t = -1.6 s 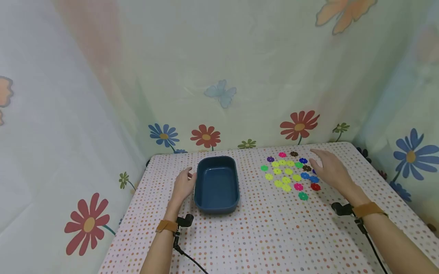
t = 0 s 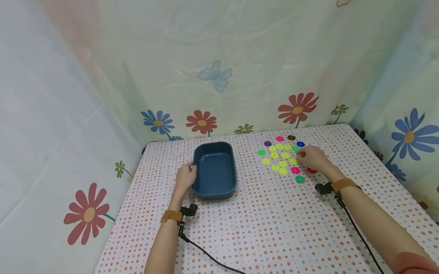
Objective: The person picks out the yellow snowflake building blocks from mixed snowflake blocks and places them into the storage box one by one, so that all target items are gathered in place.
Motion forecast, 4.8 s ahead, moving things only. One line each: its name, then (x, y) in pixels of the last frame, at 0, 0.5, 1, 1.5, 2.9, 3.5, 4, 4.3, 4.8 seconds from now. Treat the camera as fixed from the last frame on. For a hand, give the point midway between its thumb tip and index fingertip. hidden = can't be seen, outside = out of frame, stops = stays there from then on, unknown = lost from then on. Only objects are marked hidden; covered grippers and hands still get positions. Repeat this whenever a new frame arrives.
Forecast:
yellow snowflake block: (294, 161) (294, 161) (294, 161) (293, 161) (293, 161) (289, 150) (265, 145) (249, 148) (223, 155)
right hand: (306, 156) (303, 159) (304, 160) (304, 161) (304, 157) (301, 148) (276, 141) (260, 144) (235, 151)

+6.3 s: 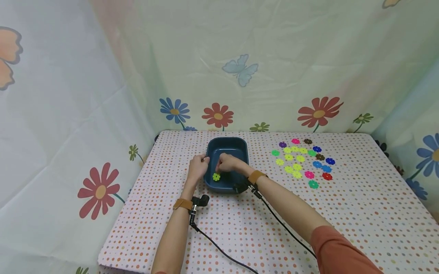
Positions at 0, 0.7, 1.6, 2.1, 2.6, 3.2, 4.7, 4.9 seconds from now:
right hand: (227, 172) (228, 171) (227, 170) (228, 160) (250, 144) (291, 138) (316, 149) (315, 150)

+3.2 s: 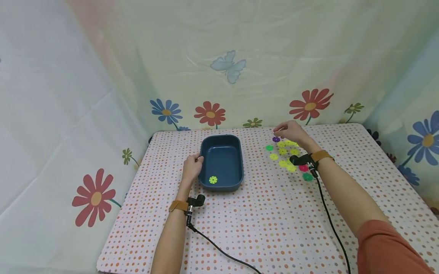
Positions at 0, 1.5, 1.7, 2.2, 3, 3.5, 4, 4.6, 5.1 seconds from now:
yellow snowflake block: (295, 144) (295, 144) (295, 144) (296, 143) (297, 142) (293, 140) (264, 134) (231, 141) (214, 150)
right hand: (283, 132) (309, 143) (308, 143) (308, 143) (311, 141) (304, 138) (276, 133) (244, 139) (226, 148)

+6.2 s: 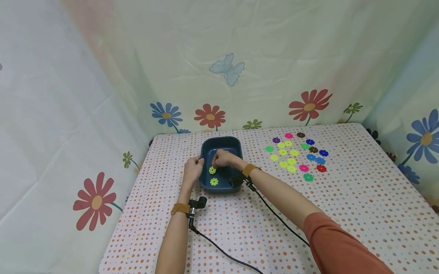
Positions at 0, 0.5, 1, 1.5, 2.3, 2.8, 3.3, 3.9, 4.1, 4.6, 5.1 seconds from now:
right hand: (223, 166) (225, 168) (225, 169) (223, 163) (247, 142) (280, 138) (303, 143) (307, 150) stops

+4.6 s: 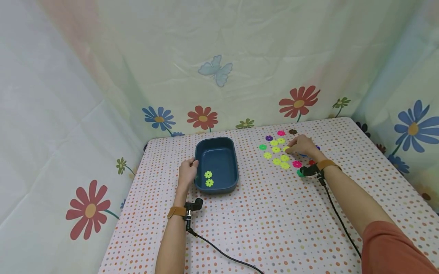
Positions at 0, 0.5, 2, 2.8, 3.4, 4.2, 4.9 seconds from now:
yellow snowflake block: (287, 149) (287, 149) (245, 141) (211, 154) (206, 161) (207, 168) (208, 168)
right hand: (298, 149) (298, 148) (259, 139) (223, 151) (218, 158) (220, 165) (223, 164)

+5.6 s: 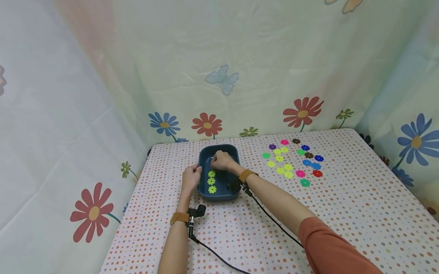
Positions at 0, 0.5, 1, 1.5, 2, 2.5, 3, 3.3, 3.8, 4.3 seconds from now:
right hand: (222, 166) (229, 155) (250, 147) (280, 143) (298, 144) (298, 148) (296, 150) (297, 150) (298, 148) (297, 146)

